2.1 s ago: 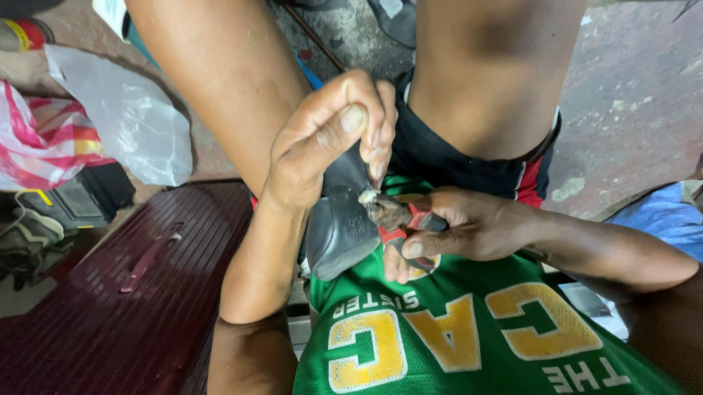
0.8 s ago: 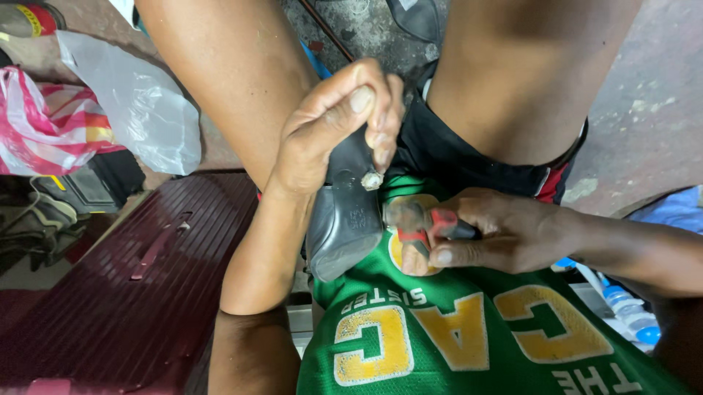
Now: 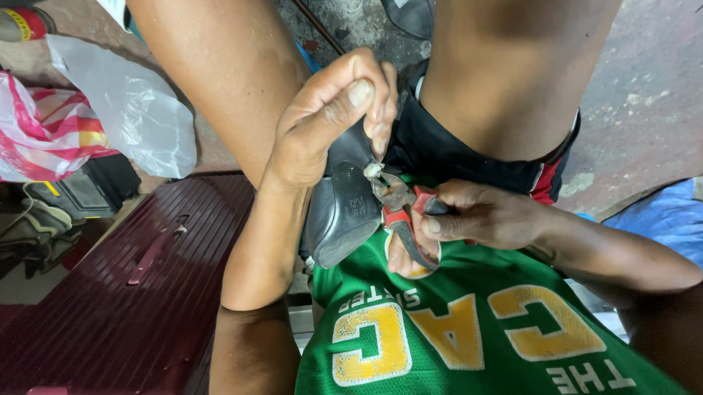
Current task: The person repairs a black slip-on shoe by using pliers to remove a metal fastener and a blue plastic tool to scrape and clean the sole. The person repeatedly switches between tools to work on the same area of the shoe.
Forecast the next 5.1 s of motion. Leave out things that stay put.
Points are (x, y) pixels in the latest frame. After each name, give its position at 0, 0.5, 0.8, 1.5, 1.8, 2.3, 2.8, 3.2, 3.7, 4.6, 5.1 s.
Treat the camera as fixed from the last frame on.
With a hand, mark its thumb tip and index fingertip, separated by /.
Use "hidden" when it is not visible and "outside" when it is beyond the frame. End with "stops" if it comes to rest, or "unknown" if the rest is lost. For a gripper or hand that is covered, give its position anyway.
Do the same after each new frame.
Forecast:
black pointed heeled shoe: (342, 200) (346, 176) (341, 154) (314, 183) (349, 219) (374, 220) (379, 215) (370, 193) (374, 161) (357, 148) (379, 116)
red-handled pliers: (404, 211) (403, 205) (400, 193) (485, 101) (442, 69) (409, 100) (412, 108) outside (406, 54) (393, 47) (386, 44)
left hand: (360, 90)/(369, 123) (363, 76)/(371, 108) (358, 57)/(369, 96) (294, 0)/(315, 46) (308, 29)/(333, 63) (313, 76)/(331, 105) (323, 86)/(341, 93) (319, 82)/(338, 71) (345, 52)/(373, 60) (311, 18)/(354, 53) outside/(354, 7)
right hand: (428, 223)/(432, 237) (418, 218)/(407, 238) (396, 208)/(423, 237) (406, 131)/(404, 110) (390, 110)/(391, 87) (384, 138)/(414, 111) (412, 139)/(421, 111) outside (464, 63)/(465, 62) outside outside

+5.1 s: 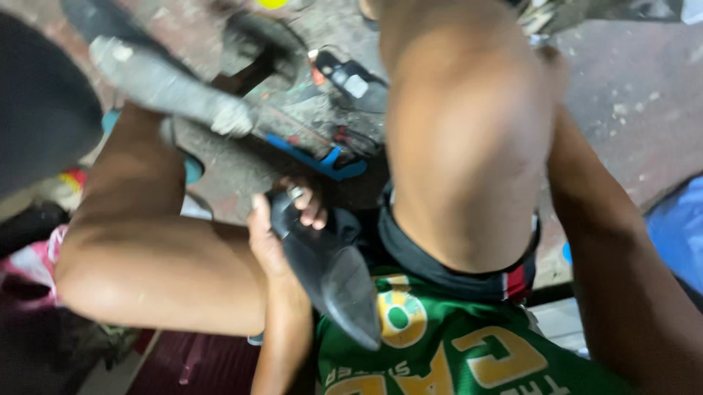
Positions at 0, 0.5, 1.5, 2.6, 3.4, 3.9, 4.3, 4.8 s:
black pointed heeled shoe: (324, 267) (290, 293) (271, 157) (274, 176) (279, 146) (287, 139) (304, 135) (302, 146)
blue hacksaw: (304, 145) (304, 145) (304, 145) (217, 129) (379, 215) (472, 212) (243, 103) (217, 104)
small white cloth scrap: (534, 60) (516, 89) (225, 76) stops
left hand: (252, 197)/(288, 186) (214, 236)/(248, 218) (187, 111)/(208, 103) (196, 127)/(215, 114) (189, 107)/(213, 100) (197, 105)/(220, 100) (208, 108)/(228, 94) (207, 111)/(230, 104)
right hand: (531, 37)/(531, 29) (535, 125)/(532, 101) (316, 69)/(319, 66) (254, 28)/(256, 13) (459, 251)/(423, 215) (576, 260)/(590, 250) (331, 154)/(349, 145) (301, 139)/(331, 138)

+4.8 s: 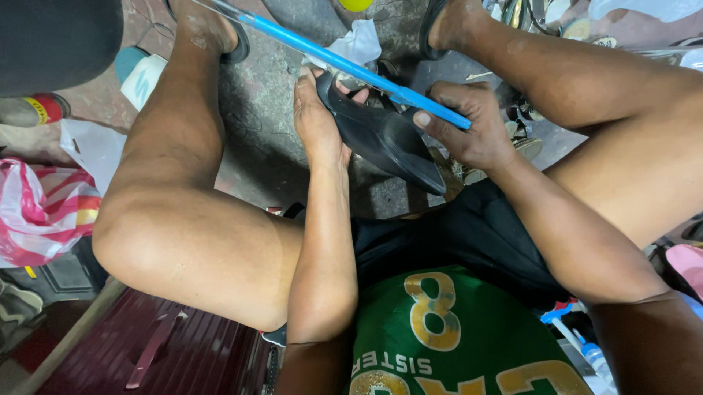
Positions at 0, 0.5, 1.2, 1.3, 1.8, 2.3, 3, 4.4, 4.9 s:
black pointed heeled shoe: (379, 134) (384, 128) (394, 123) (394, 120) (390, 120) (395, 120) (393, 112) stops
blue hacksaw: (335, 64) (351, 53) (395, 73) (384, 61) (366, 60) (371, 62) (381, 47) (416, 57) (398, 48)
left hand: (300, 71)/(322, 73) (303, 76)/(321, 77) (305, 78)/(322, 74) (304, 79)/(321, 73) (303, 78)/(322, 72) (305, 75)/(323, 71) (312, 73)/(324, 65) (308, 68)/(335, 66) (311, 63)/(336, 62)
right hand: (417, 118)/(440, 126) (441, 109)/(458, 126) (472, 129)/(478, 146) (461, 119)/(475, 140) (415, 97)/(420, 110) (429, 107)/(448, 118) (433, 101)/(433, 102) (419, 78)/(431, 97) (404, 78)/(407, 76)

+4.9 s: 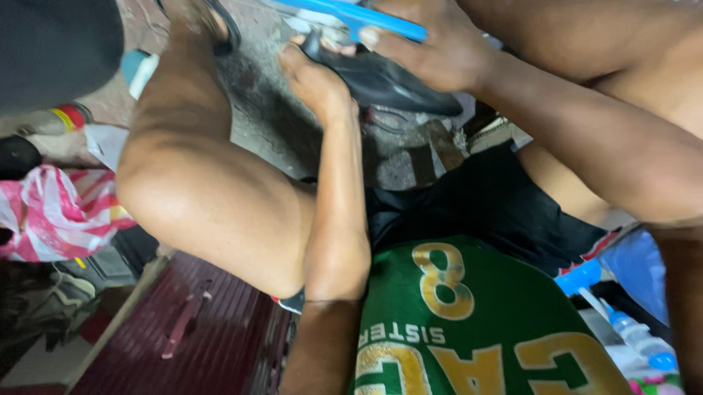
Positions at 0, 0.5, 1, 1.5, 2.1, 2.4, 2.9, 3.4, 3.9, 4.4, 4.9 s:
black pointed heeled shoe: (382, 81) (394, 77) (359, 122) (406, 245) (379, 244) (389, 245) (378, 263) (388, 253) (394, 275) (392, 271) (385, 257)
blue hacksaw: (346, 15) (371, 7) (458, 37) (315, 120) (309, 114) (292, 122) (275, 144) (278, 125) (288, 122) (281, 130) (290, 126)
left hand: (291, 42)/(316, 38) (305, 38)/(324, 33) (266, 102)/(280, 92) (277, 200)/(317, 188) (272, 226)/(301, 198) (271, 218)/(306, 196) (285, 251)/(308, 215) (273, 205)/(310, 186) (278, 165)/(318, 171) (272, 177)/(320, 181) (262, 229)/(300, 199)
right hand: (378, 46)/(384, 44) (373, 21)/(380, 18) (414, 79)/(455, 93) (370, 195)/(418, 194) (355, 198)/(410, 201) (361, 200)/(391, 190) (367, 207)/(386, 198) (360, 197)/(381, 188) (361, 205)/(389, 185) (362, 222)/(383, 187) (367, 220)/(382, 185)

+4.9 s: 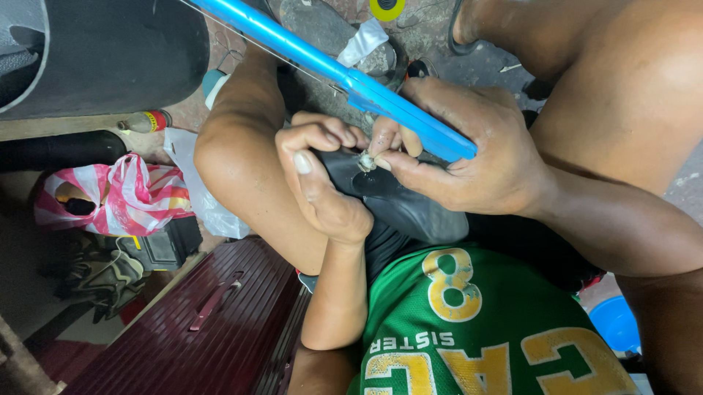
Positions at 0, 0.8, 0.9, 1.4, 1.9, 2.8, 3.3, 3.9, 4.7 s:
black pointed heeled shoe: (395, 200) (336, 186) (336, 186) (337, 178) (430, 108) (395, 114) (299, 80) (301, 72) (314, 65)
blue hacksaw: (327, 70) (322, 68) (318, 67) (336, 56) (268, 98) (235, 149) (464, 49) (400, 29) (381, 31)
left hand: (297, 155)/(330, 147) (320, 225)/(312, 175) (324, 224)/(311, 175) (326, 218)/(310, 167) (306, 164)/(329, 143) (323, 153)/(348, 130) (292, 114)/(293, 91) (301, 90)/(302, 84) (323, 83)/(327, 79)
right hand: (382, 160)/(395, 124) (372, 191)/(394, 143) (364, 189)/(386, 138) (360, 184)/(375, 135) (359, 185)/(387, 159) (353, 208)/(360, 179) (467, 105)/(473, 116) (383, 54)/(385, 45) (363, 59)/(375, 45)

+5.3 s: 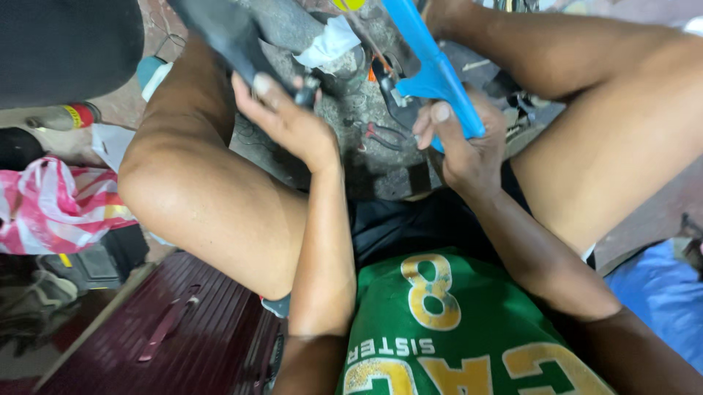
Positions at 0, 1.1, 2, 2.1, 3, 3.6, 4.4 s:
black pointed heeled shoe: (236, 44) outside outside outside outside outside (303, 9)
blue hacksaw: (423, 55) (382, 36) (389, 35) (384, 37) (387, 52) (385, 37) (390, 52)
left hand: (259, 82)/(241, 68) (318, 18)/outside (323, 13)/outside (323, 10)/outside (321, 6)/outside stops
right hand: (439, 107)/(426, 108) (409, 100)/(393, 105) (410, 98)/(406, 121) (397, 96)/(392, 117) (408, 126)/(400, 138) (395, 92)/(388, 117) (391, 90)/(385, 111)

